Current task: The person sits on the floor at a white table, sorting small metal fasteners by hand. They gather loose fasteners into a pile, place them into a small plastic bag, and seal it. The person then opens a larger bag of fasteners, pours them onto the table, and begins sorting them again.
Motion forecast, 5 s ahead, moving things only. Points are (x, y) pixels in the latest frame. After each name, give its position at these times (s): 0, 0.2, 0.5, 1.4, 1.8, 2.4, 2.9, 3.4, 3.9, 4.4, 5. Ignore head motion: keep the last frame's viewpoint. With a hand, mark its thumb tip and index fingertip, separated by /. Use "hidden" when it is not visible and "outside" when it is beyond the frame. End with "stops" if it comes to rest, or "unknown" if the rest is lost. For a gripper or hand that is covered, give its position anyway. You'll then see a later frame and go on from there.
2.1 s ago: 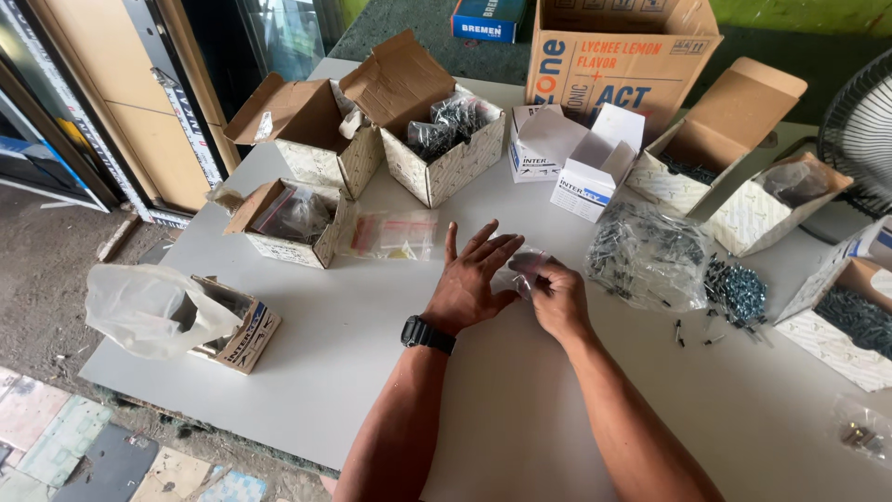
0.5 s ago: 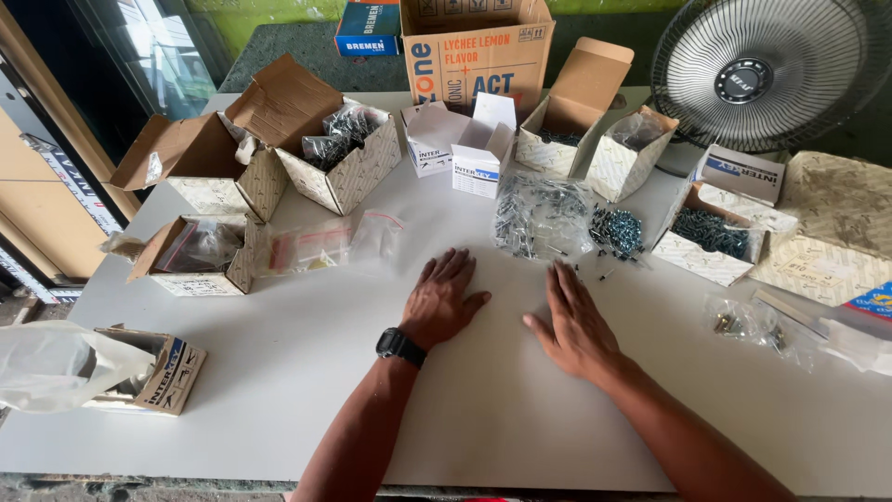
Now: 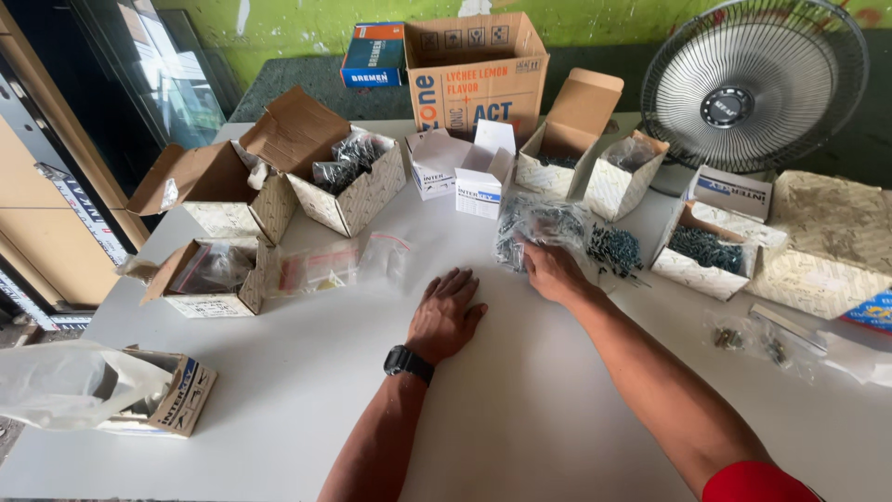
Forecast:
pile of loose black rivets: hidden hidden hidden hidden (522, 291) (530, 299) (536, 306) (544, 314) (550, 328) (550, 328) (550, 340)
left hand: (488, 305)/(477, 280) (488, 305)/(479, 282) (485, 305)/(479, 282) (490, 306)/(490, 274) (491, 308)/(492, 280) (491, 311)/(498, 286) (504, 292)/(496, 262) stops
right hand: (528, 259)/(515, 234) (504, 255)/(525, 218) (492, 236)/(530, 207) (526, 274)/(522, 261) (533, 327)/(529, 300) (515, 323)/(538, 278) (513, 290)/(519, 262) (517, 358)/(532, 307) (500, 247)/(515, 269) (509, 242)/(512, 240) (536, 305)/(521, 282)

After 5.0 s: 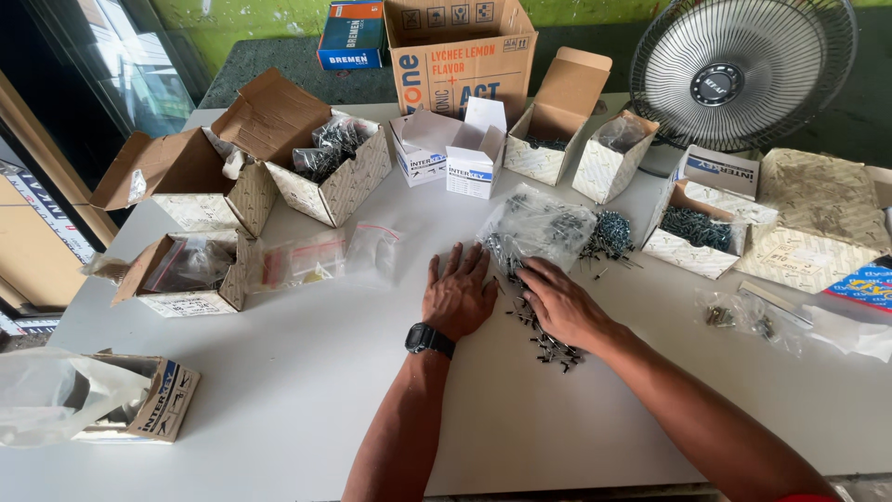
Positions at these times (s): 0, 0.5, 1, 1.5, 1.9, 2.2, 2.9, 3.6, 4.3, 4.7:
pile of loose black rivets: (544, 328) (538, 327) (537, 327) (537, 327) (534, 325) (524, 319) (523, 305) (541, 300) stops
left hand: (496, 284)/(487, 252) (495, 282)/(486, 253) (493, 287)/(488, 248) (491, 287)/(494, 254) (491, 285)/(493, 252) (490, 284)/(488, 252) (508, 299)/(502, 264) (526, 312)/(517, 273) (529, 316)/(530, 281) (532, 317)/(533, 278)
right hand: (529, 292)/(513, 270) (525, 297)/(523, 263) (504, 231)/(537, 201) (522, 252)/(512, 244) (541, 292)/(528, 278) (517, 360)/(518, 301) (512, 335)/(524, 273) (531, 327)/(556, 269) (527, 342)/(540, 282) (530, 336)/(552, 271)

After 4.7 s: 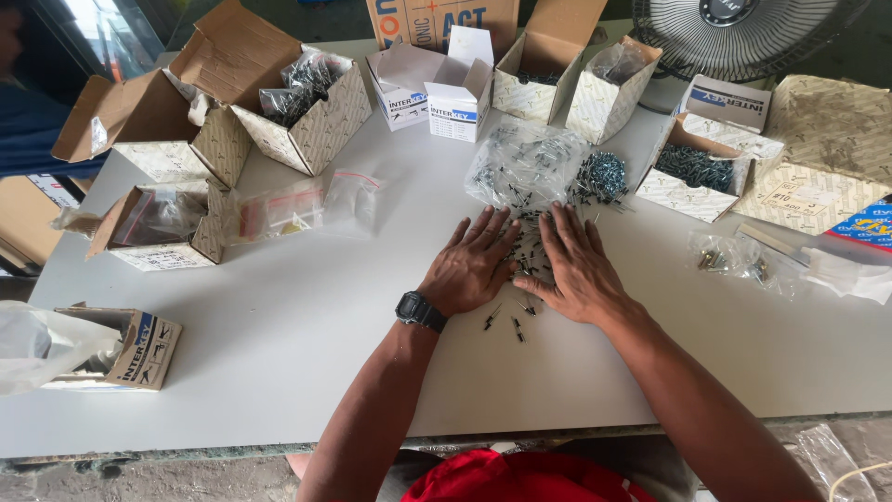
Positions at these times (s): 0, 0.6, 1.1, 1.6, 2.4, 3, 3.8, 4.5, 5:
pile of loose black rivets: (531, 251) (528, 247) (530, 239) (536, 236) (549, 234) stops
left hand: (517, 265)/(519, 225) (492, 248)/(500, 222) (481, 239)/(483, 222) (481, 268)/(483, 237) (488, 260)/(493, 250) (460, 225)/(469, 209) (480, 245)/(490, 242) (476, 254)/(484, 248) (464, 257)/(470, 243)
right hand: (515, 284)/(540, 218) (508, 314)/(524, 237) (498, 342)/(493, 258) (514, 288)/(535, 228) (499, 310)/(512, 243) (499, 312)/(514, 243) (497, 318)/(481, 292) (525, 272)/(524, 245) (497, 264)/(495, 256)

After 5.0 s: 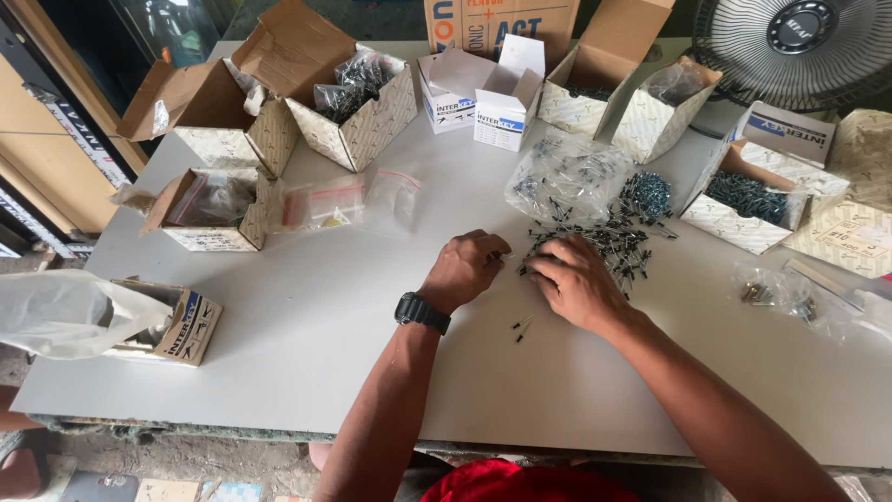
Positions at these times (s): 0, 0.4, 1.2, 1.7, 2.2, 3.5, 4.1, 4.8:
small bunch of black rivets: (498, 258) (490, 260) (484, 266) (492, 276) (491, 274) (463, 226) stops
left hand: (499, 265)/(507, 252) (495, 272)/(505, 250) (491, 278)/(501, 262) (481, 270)/(499, 253) (475, 287)/(488, 251) (442, 250)/(439, 225) stops
right hand: (532, 275)/(531, 267) (533, 289)/(529, 288) (523, 314)/(521, 294) (509, 285)/(503, 278) (510, 278)/(506, 275) (478, 237)/(473, 225) stops

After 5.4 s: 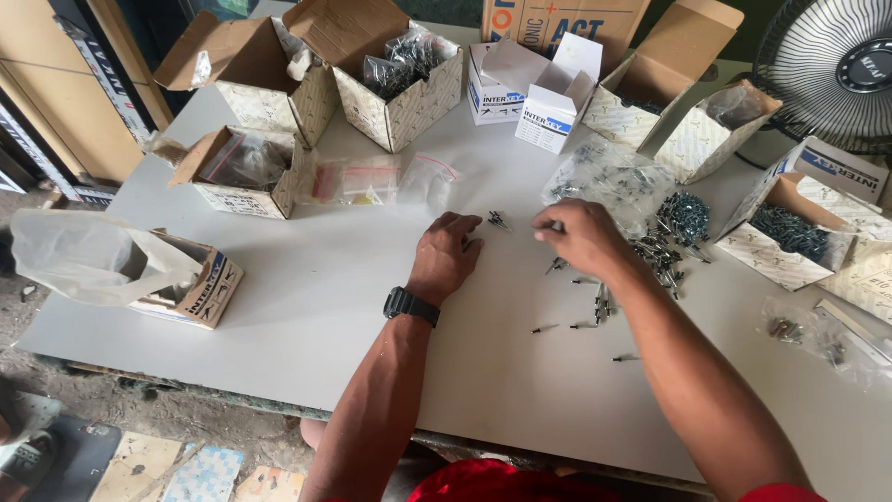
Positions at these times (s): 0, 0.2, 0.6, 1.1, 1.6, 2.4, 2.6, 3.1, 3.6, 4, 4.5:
small bunch of black rivets: hidden hidden hidden (531, 275) (522, 275) (527, 278) (527, 278) (524, 277) (520, 280) (519, 280) (497, 237)
left hand: (476, 241)/(476, 219) (495, 255)/(497, 242) (539, 325)/(541, 313) (523, 287)/(526, 276) (522, 292)/(528, 266) (528, 283)/(531, 277) (527, 282)/(531, 277) (526, 281)/(529, 275) (508, 291)/(525, 264) (509, 286)/(519, 268) (494, 243)/(499, 231)
right hand: (541, 231)/(534, 223) (569, 262)/(561, 252) (558, 262)/(558, 260) (541, 274)/(540, 269) (569, 265)/(563, 259) (579, 301)/(570, 293) (583, 328)/(576, 309) (540, 319)/(534, 314) (531, 295)/(528, 274) (528, 289)/(524, 277) (499, 245)/(504, 237)

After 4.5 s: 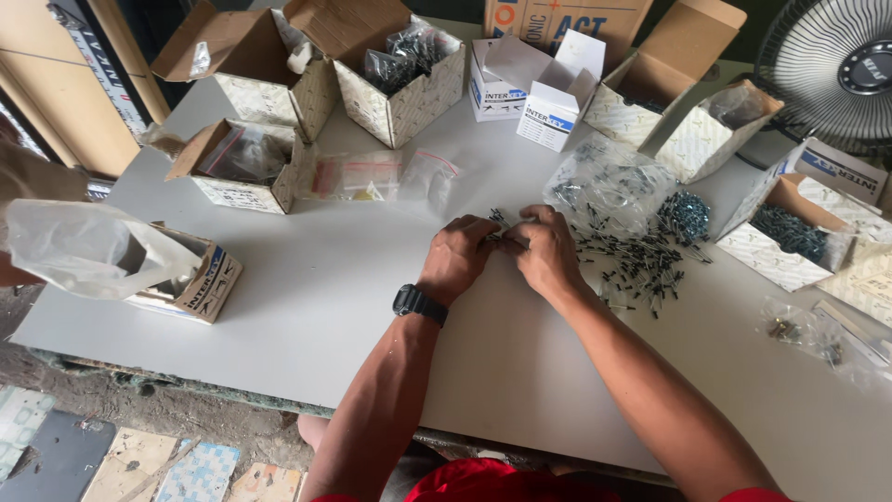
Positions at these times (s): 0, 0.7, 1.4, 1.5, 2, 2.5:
small bunch of black rivets: (498, 216) (494, 205) (491, 196) stops
small bunch of black rivets: (498, 236) (482, 213) (495, 201) stops
left hand: (495, 242)/(500, 230) (482, 231)/(482, 218) (472, 227)/(470, 210) (472, 227)/(470, 210) (473, 228)/(471, 210) (478, 232)/(475, 222)
right hand: (500, 244)/(505, 236) (495, 221)/(481, 213) (496, 214)/(501, 179) (496, 215)/(502, 180) (496, 210)/(501, 178) (507, 217)/(515, 186)

